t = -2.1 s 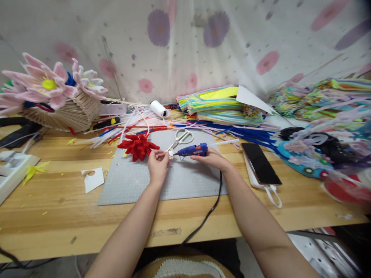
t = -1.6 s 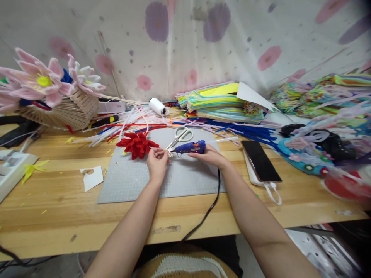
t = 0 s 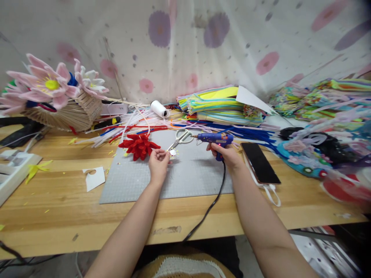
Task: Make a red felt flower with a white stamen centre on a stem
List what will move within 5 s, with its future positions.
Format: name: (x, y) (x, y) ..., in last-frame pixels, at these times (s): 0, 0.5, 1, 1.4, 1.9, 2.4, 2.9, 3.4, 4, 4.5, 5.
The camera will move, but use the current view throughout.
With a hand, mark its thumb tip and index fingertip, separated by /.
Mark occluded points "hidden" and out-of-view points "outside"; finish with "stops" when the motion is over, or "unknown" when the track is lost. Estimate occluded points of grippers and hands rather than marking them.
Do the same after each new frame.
red felt flower on a stem: (139, 146) (139, 146) (139, 146) (139, 146) (139, 146) (139, 146) (139, 146) (147, 148) (141, 120) (160, 141) (162, 143)
small stamen centre with white base: (173, 153) (177, 156) (167, 150) (165, 153) (164, 153) (165, 154) (173, 147) (175, 145) (188, 120) (165, 144) (166, 146)
left hand: (171, 152)/(163, 152) (176, 155)/(168, 153) (164, 150)/(157, 150) (162, 151)/(157, 152) (162, 152)/(156, 152) (162, 153)/(156, 153) (142, 154)/(137, 150) (143, 145)/(154, 132) (141, 117)/(138, 115) (157, 137)/(155, 136) (158, 139)/(151, 138)
right hand: (210, 144)/(208, 149) (207, 141)/(212, 142) (209, 151)/(216, 147) (184, 151)/(183, 152) (169, 153)/(168, 152) (168, 154)/(167, 154) (178, 147)/(177, 149) (178, 146)/(180, 147) (189, 124)/(193, 125) (168, 145)/(174, 142) (173, 146)/(175, 141)

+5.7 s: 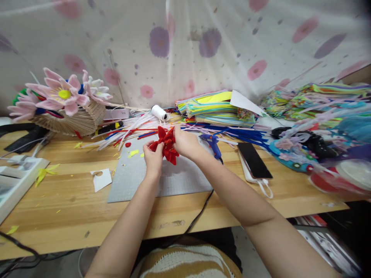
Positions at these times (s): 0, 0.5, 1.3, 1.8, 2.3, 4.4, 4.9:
red felt flower on a stem: (166, 144) (164, 143) (165, 142) (165, 142) (165, 143) (156, 142) (139, 141)
small stamen centre with white base: (170, 147) (167, 146) hidden hidden hidden (158, 145) (139, 143)
left hand: (162, 142)/(153, 142) (158, 142)/(152, 142) (162, 142)/(154, 141) (160, 142)/(152, 141) (167, 146)/(153, 140) (156, 146)/(153, 140) (135, 125)/(150, 127)
right hand: (176, 142)/(175, 132) (174, 146)/(171, 137) (172, 143)/(173, 131) (174, 141)/(175, 129) (166, 147)/(169, 131) (165, 132)/(165, 129) (171, 138)/(171, 138)

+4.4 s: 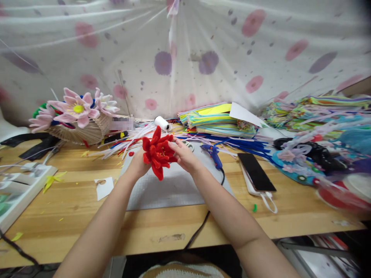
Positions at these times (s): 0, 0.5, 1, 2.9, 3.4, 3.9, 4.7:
red felt flower on a stem: (158, 152) (142, 150) (145, 154) hidden (141, 159) (143, 157) (142, 153)
small stamen centre with white base: (161, 155) (142, 153) (147, 155) hidden (141, 161) (144, 158) (143, 155)
left hand: (159, 156)/(156, 150) (139, 136)/(153, 138) (147, 155)/(143, 156) unknown
right hand: (167, 143)/(167, 140) (172, 149)/(172, 149) (154, 151)/(153, 153) (176, 151)/(171, 148) (176, 152)/(176, 145) (175, 149)/(174, 152) (152, 156)/(146, 150)

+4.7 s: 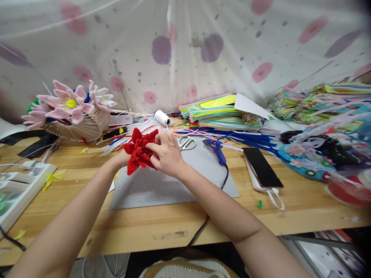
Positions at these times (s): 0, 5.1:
red felt flower on a stem: (141, 150) (147, 130)
left hand: (145, 154)/(143, 154) (148, 135)/(134, 128)

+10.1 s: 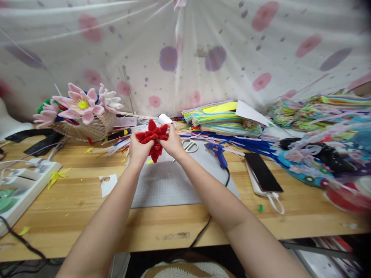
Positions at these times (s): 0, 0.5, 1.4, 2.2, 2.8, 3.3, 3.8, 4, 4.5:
red felt flower on a stem: (153, 137) (153, 137) (156, 137) (143, 152) (158, 145) (158, 144) (158, 142) (157, 149) (158, 149)
small stamen centre with white base: hidden hidden (156, 138) hidden hidden hidden (157, 145) (156, 153) (160, 156)
left hand: (154, 141)/(143, 134) (155, 141)/(143, 135) (144, 132)/(142, 131) (133, 151)/(138, 150) (130, 158)/(128, 157) (145, 154)/(144, 153) (132, 149)/(136, 149) (142, 160)/(140, 156) (156, 164)/(155, 159)
right hand: (159, 140)/(162, 126) (157, 141)/(159, 129) (163, 131)/(160, 132) (153, 137)/(156, 136) (165, 131)/(170, 130) unknown

